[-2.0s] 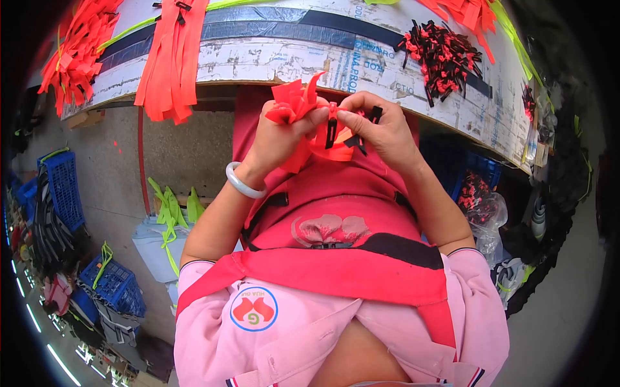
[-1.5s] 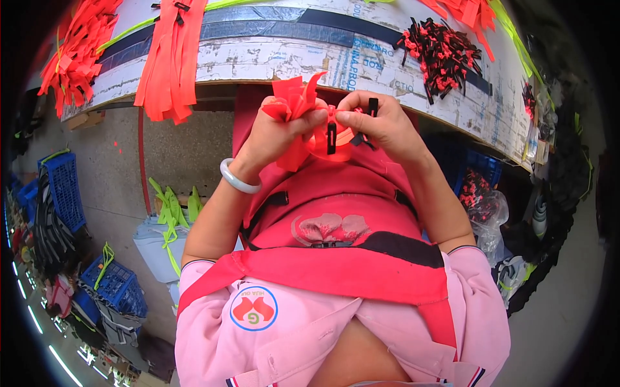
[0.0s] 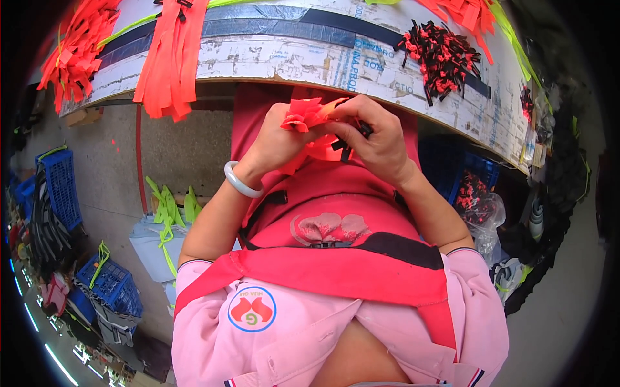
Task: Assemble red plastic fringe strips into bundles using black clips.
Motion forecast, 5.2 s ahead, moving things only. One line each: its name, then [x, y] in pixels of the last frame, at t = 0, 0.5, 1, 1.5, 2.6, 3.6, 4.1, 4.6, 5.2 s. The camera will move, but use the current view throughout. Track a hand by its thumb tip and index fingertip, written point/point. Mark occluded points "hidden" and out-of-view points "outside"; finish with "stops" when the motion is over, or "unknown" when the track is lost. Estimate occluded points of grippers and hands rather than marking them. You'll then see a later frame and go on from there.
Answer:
bundle of red strips: [303, 116] [303, 123] [306, 125] [306, 123] [300, 139] [278, 107] [283, 104] [285, 111] [280, 108]
handful of black clips: [354, 137] [351, 142] [352, 140] [352, 141] [346, 152] [346, 127] [339, 136] [341, 134] [335, 131]
red strip: [327, 145] [330, 118] [336, 119] [333, 117] [331, 124] [323, 150] [328, 149] [316, 151] [318, 151]
left hand: [327, 128]/[326, 123] [323, 130]/[323, 126] [322, 133]/[326, 124] [327, 137]/[329, 125] [323, 136]/[321, 133] [315, 116]/[313, 114] [316, 113]/[314, 113] [319, 126]/[316, 118] [310, 115]/[309, 115]
right hand: [333, 128]/[337, 116] [332, 132]/[336, 119] [334, 132]/[336, 121] [335, 132]/[337, 121] [331, 143]/[334, 136] [325, 114]/[326, 121] [319, 122]/[324, 122] [322, 115]/[323, 119] [315, 114]/[319, 120]

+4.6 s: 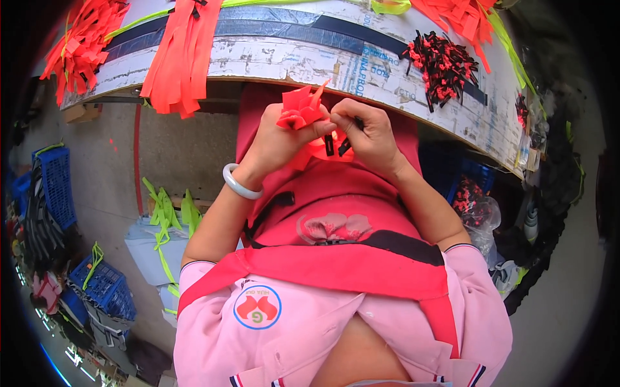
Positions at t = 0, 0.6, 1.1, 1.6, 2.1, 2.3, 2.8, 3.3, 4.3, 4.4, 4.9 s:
bundle of red strips: [298, 111] [292, 109] [279, 87] [259, 130] [259, 119] [273, 103] [286, 104] [280, 102] [286, 99] [288, 100] [280, 100]
handful of black clips: [352, 135] [346, 133] [335, 155] outside [311, 53] [333, 83] [328, 94] [339, 94] [344, 93] [340, 104] [336, 116]
red strip: [327, 151] [329, 152] [319, 119] outside [209, 30] stops
red strip: hidden hidden hidden hidden hidden hidden hidden [309, 80] [324, 118] [322, 113] [314, 125]
black clip: [329, 144] [332, 134] [308, 67] outside [218, 9] stops
left hand: [331, 127]/[328, 120] [321, 117]/[320, 117] [308, 90]/[308, 93] [265, 110]/[270, 112] [276, 102]/[278, 103] [295, 98]/[296, 99] [312, 111]/[312, 103] [295, 96]/[311, 96] [310, 101]/[308, 95] [309, 101]/[308, 96] [305, 104]/[304, 97]
right hand: [333, 117]/[334, 121] [327, 116]/[330, 122] [316, 150]/[316, 144] outside [285, 42]/[278, 46] [307, 77]/[301, 78] [307, 90]/[303, 79] [317, 91]/[315, 92] [319, 85]/[320, 85] [318, 94]/[319, 95] [318, 102]/[315, 104]

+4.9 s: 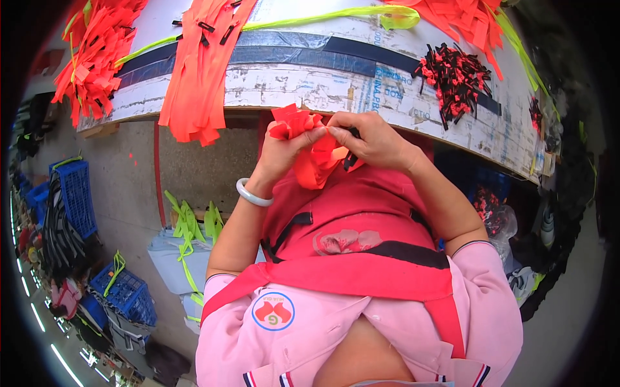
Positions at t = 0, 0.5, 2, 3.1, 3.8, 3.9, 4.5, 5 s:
bundle of red strips: [297, 129] [324, 140] [306, 137] [307, 143] [318, 143] [311, 139] [312, 140] [318, 143]
handful of black clips: [353, 143] [348, 149] [356, 144] [369, 147] [358, 160] [350, 152] [362, 157] [364, 158]
red strip: [331, 153] [345, 162] [349, 178] [352, 175] [355, 180] stops
left hand: [322, 132]/[320, 124] [342, 139]/[340, 130] [332, 145]/[330, 144] [333, 152]/[334, 142] [336, 151]/[337, 147] [333, 151]/[336, 146] [336, 147]/[338, 143] [339, 149]/[341, 150]
right hand: [334, 131]/[332, 131] [332, 125]/[334, 142] [352, 117]/[342, 135] [358, 127]/[341, 123] [343, 142]/[337, 141] [333, 139]/[327, 138] [347, 142]/[341, 140] [348, 141]/[345, 144]

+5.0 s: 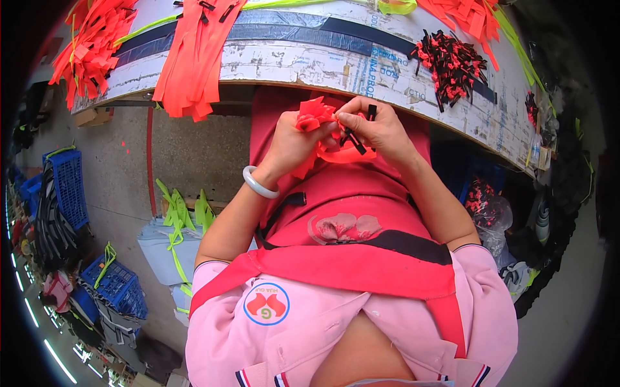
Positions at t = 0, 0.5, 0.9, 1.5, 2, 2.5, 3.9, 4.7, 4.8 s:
bundle of red strips: [312, 117] [309, 115] [302, 111] [295, 112] [298, 114] [291, 115] [299, 117] stops
handful of black clips: [359, 132] [360, 135] [371, 116] [365, 120] [366, 122] [365, 121] [358, 126] stops
black clip: [353, 139] [355, 138] [346, 135] [317, 142] [333, 150] [331, 147] [327, 145] stops
left hand: [334, 124]/[336, 125] [333, 122]/[336, 120] [327, 117]/[330, 112] [320, 118]/[323, 115] [325, 126]/[327, 123] [319, 125]/[321, 121] [322, 126]/[324, 118] [326, 127]/[324, 125] [326, 127]/[325, 124]
right hand: [343, 114]/[340, 118] [340, 116]/[344, 121] [348, 116]/[344, 115] [341, 126]/[342, 127] [343, 131]/[346, 135] [339, 126]/[341, 128] [331, 130]/[333, 117] stops

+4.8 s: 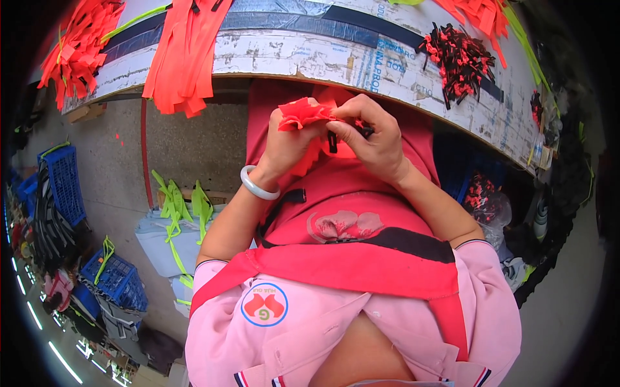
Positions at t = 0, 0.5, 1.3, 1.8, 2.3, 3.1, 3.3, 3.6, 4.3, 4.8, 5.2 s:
bundle of red strips: [302, 115] [306, 121] [307, 118] [295, 135] [271, 108] [293, 110] [268, 110] [285, 108] [286, 101] [297, 110] [301, 107]
handful of black clips: [362, 128] [361, 130] [348, 135] outside [343, 83] [342, 95] [356, 87] [354, 98] [358, 107] [358, 124] [367, 108]
red strip: [340, 148] [338, 147] [325, 147] [185, 5] [194, 26] [194, 26] [194, 26] [194, 26] hidden hidden hidden
red strip: hidden hidden hidden hidden hidden [329, 134] [317, 107] [326, 123] [338, 134] [340, 154] [347, 149]
black clip: [332, 141] [326, 146] [261, 24] outside outside stops
left hand: [327, 123]/[326, 121] [330, 128]/[329, 122] [331, 125]/[329, 122] [322, 136]/[320, 135] [303, 107]/[303, 103] [320, 117]/[320, 108] [295, 99]/[303, 93] [306, 107]/[311, 106] [313, 99]/[322, 96] [326, 115]/[325, 111] [334, 113]/[334, 111]
right hand: [333, 127]/[336, 117] [333, 130]/[336, 121] [326, 135]/[325, 126] outside [317, 82]/[310, 84] [311, 97]/[314, 99] [326, 86]/[323, 96] [324, 99]/[320, 102] [332, 113]/[331, 108] [339, 118]/[342, 114] [342, 100]/[344, 114]

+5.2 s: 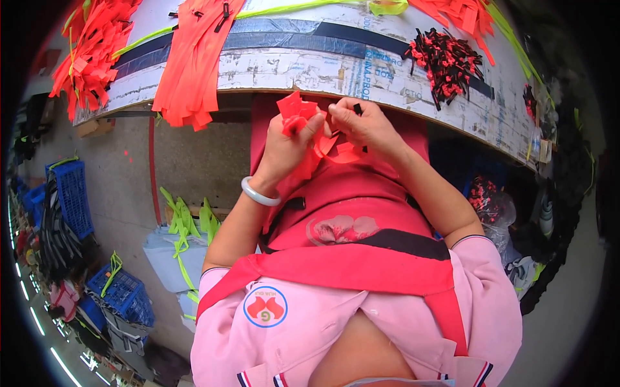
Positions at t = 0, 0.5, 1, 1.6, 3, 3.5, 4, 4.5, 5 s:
bundle of red strips: [297, 117] [304, 126] [301, 124] [297, 125] [295, 127] [286, 123] stops
red strip: [342, 154] [348, 165] [350, 153] [344, 157] [345, 157] [336, 144] [333, 144] [333, 144] [330, 140]
black clip: hidden [334, 130] [342, 118] [342, 139] [335, 143] [327, 146] [324, 151] [324, 148] [326, 137]
left hand: [327, 120]/[327, 119] [329, 131]/[329, 132] [325, 130]/[328, 123] [322, 129]/[324, 122] [320, 129]/[323, 124] [311, 125]/[314, 121] stops
right hand: [335, 108]/[337, 122] [349, 93]/[336, 104] [342, 108]/[334, 109] [339, 119]/[330, 119] [333, 123]/[330, 124] [332, 132]/[330, 132] [332, 133]/[334, 137] [331, 132]/[333, 134] [328, 122]/[329, 123]

